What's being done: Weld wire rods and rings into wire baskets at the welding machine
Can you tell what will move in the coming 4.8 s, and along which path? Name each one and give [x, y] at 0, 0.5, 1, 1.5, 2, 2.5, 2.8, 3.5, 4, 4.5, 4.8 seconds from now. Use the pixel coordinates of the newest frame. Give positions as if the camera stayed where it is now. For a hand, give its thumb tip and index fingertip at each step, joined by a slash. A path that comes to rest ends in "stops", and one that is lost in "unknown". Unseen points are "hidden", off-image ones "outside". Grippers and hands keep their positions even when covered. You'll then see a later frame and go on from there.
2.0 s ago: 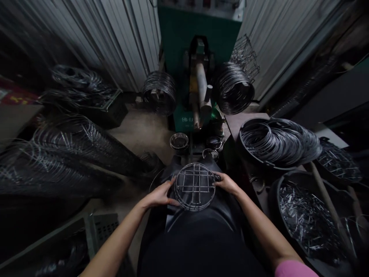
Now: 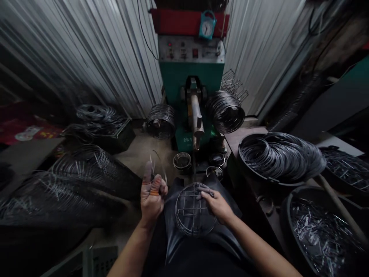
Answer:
round wire grid basket: [195, 209] [195, 213] [196, 209] [195, 208] [195, 208] [196, 208] [196, 208] [191, 215] [197, 181] [202, 176] [200, 177]
thin wire ring: [158, 172] [186, 178] [196, 205] [195, 206] [195, 207] [196, 207] [196, 207] hidden hidden hidden hidden
bunch of small metal pieces: [206, 192] [212, 188] [218, 193] [219, 197] [219, 202] [226, 186] [226, 188] [232, 194] [232, 193] hidden hidden
left hand: [160, 178]/[153, 165] [160, 187]/[167, 173] [182, 197]/[181, 190] [181, 198]/[181, 191] [188, 221]/[180, 191] [181, 190]/[178, 180] [203, 174]/[200, 177] [196, 199]/[194, 189] [191, 190]/[190, 171] [196, 184]/[197, 169] [197, 183]/[197, 168]
right hand: [201, 191]/[197, 192] [206, 185]/[206, 187] [213, 192]/[210, 190] [213, 197]/[211, 192] [212, 203]/[211, 195] [224, 184]/[223, 180] [227, 182]/[227, 182] [233, 185]/[232, 184] [225, 194]/[223, 190] unknown

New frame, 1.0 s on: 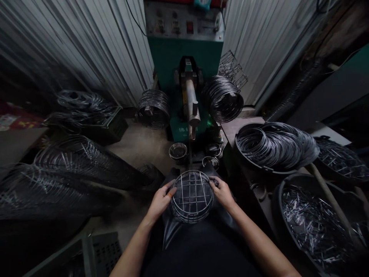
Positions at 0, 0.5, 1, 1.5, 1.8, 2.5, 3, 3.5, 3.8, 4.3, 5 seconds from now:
round wire grid basket: [192, 198] [192, 197] [191, 197] [192, 197] [192, 197] [187, 204] [193, 171] [198, 166] [197, 167] [196, 165] [194, 155]
bunch of small metal pieces: [214, 182] [215, 186] [215, 191] [222, 176] [222, 177] [228, 183] [228, 182] hidden hidden hidden hidden
left hand: [178, 187]/[177, 180] [177, 188]/[177, 181] [185, 210]/[176, 181] [177, 180]/[173, 170] [199, 164]/[196, 167] [193, 189]/[191, 179] [187, 181]/[186, 161] [193, 174]/[193, 159] [193, 173]/[193, 158] [192, 171]/[191, 155] [188, 158]/[188, 145]
right hand: [210, 182]/[207, 180] [209, 186]/[207, 182] [208, 192]/[207, 184] [220, 174]/[219, 170] [223, 172]/[223, 171] [229, 174]/[229, 173] [221, 183]/[219, 179] unknown

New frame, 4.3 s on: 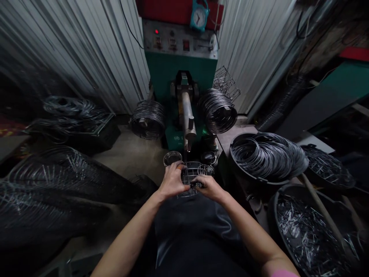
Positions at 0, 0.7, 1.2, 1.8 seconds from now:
round wire grid basket: [191, 178] [190, 167] [187, 164] [187, 158]
left hand: [187, 184]/[186, 168] [184, 171]/[183, 157] [186, 162]/[183, 151] [187, 156]/[181, 145]
right hand: [194, 187]/[190, 184] [192, 172]/[188, 171] [191, 164]/[188, 163] [196, 155]/[194, 155]

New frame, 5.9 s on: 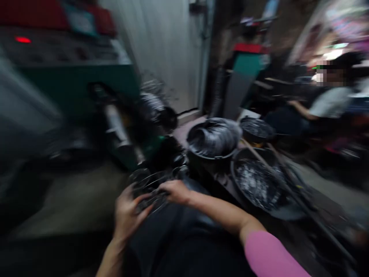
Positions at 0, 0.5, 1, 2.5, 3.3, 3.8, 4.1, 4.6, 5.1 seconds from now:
round wire grid basket: [151, 191] [143, 195] [141, 190] [136, 173] [135, 170] [131, 173] [139, 187] [144, 191] [143, 191]
bunch of small metal pieces: hidden hidden hidden hidden [170, 177] [176, 182] [168, 182] hidden hidden
left hand: [151, 203]/[147, 197] [140, 205]/[138, 198] [138, 199]/[135, 192] [134, 176]/[129, 171] [131, 174]/[124, 166] [128, 184]/[104, 180] [133, 202]/[111, 185] [143, 201]/[137, 190] [140, 198]/[139, 192]
right hand: [160, 199]/[154, 198] [150, 201]/[141, 199] [150, 193]/[140, 195] [143, 171]/[141, 164] [167, 172]/[168, 171] [172, 183]/[171, 182] [164, 188]/[161, 187] [155, 185]/[153, 185] [151, 188]/[144, 189]

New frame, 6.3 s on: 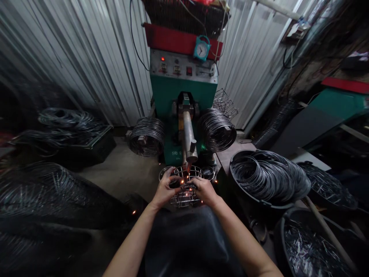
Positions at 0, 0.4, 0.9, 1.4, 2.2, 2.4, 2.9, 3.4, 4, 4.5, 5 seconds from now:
round wire grid basket: [186, 186] [185, 181] [185, 176] [182, 175] [183, 174] [183, 174] [185, 206] [185, 214] [187, 206] [189, 207] [185, 205]
bunch of small metal pieces: hidden hidden [210, 201] [222, 214] [220, 219] [219, 218] [216, 213] hidden hidden hidden hidden
left hand: [182, 187]/[181, 180] [182, 184]/[181, 177] [182, 176]/[179, 170] [165, 179]/[160, 165] unknown
right hand: [192, 187]/[186, 185] [192, 182]/[187, 180] [206, 200]/[206, 199] [221, 203]/[222, 202] [212, 218]/[213, 217] [212, 215]/[213, 215] [208, 212]/[207, 210] [191, 208]/[187, 203] [201, 211]/[199, 202] [196, 210]/[196, 210] [192, 221]/[186, 208]

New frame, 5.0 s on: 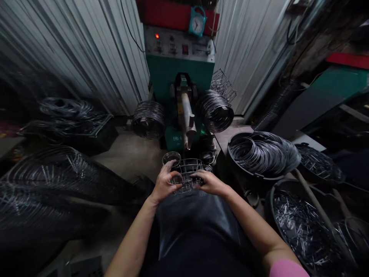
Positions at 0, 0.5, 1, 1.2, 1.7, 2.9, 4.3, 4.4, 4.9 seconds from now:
round wire grid basket: [187, 175] [188, 173] [187, 165] [186, 162] [186, 163] [185, 154] stops
left hand: [180, 182]/[180, 179] [181, 178]/[180, 175] [179, 169]/[178, 166] [181, 165]/[178, 163] [182, 164]/[179, 161] [183, 153]/[179, 151] [184, 152]/[179, 149] [184, 152]/[180, 149] [177, 161]/[169, 145]
right hand: [194, 186]/[189, 177] [195, 180]/[189, 177] [192, 170]/[187, 167] [192, 165]/[187, 163] [192, 163]/[188, 162] [195, 151]/[192, 150] [218, 178]/[218, 177] [218, 178]/[218, 178] [220, 174]/[220, 174]

